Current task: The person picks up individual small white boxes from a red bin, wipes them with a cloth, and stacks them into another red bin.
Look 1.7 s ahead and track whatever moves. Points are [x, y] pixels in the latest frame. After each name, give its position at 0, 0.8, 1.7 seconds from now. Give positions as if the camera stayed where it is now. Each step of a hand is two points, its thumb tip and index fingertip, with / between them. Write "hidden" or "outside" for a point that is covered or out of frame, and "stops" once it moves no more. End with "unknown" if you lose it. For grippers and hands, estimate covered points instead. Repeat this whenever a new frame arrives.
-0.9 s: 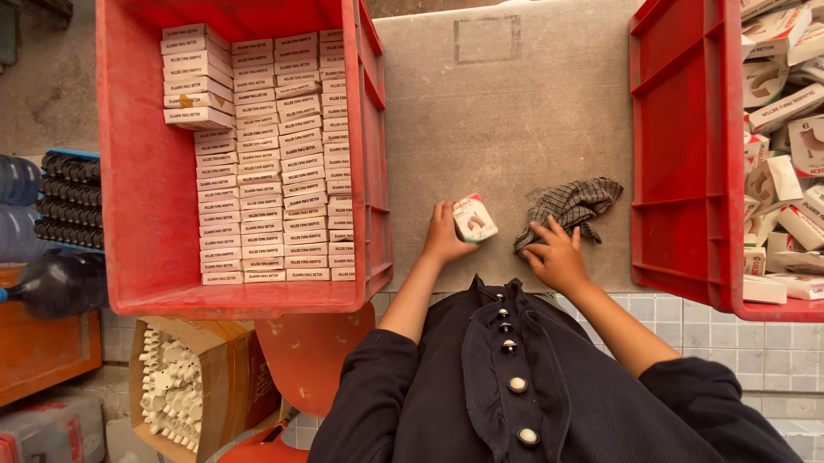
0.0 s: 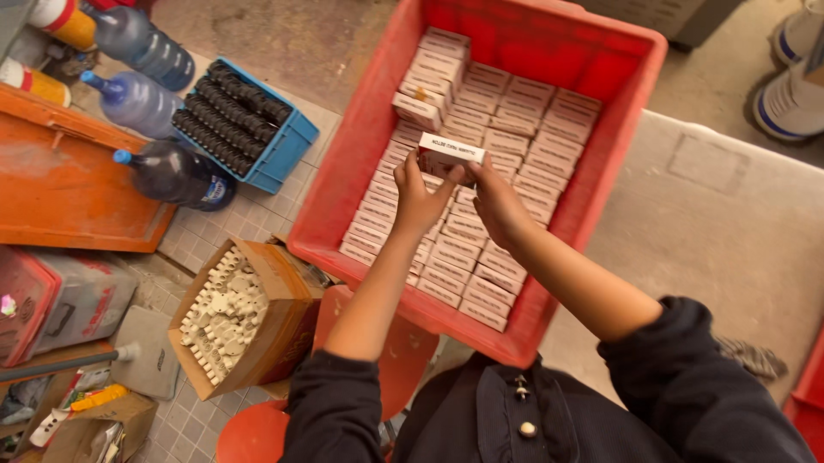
small white box: [451, 156] [409, 105] [417, 112]
left hand: [470, 173]/[423, 148] [413, 96]/[399, 112] [398, 88]/[402, 119]
right hand: [468, 163]/[486, 153] [403, 97]/[435, 105] [472, 91]/[469, 115]

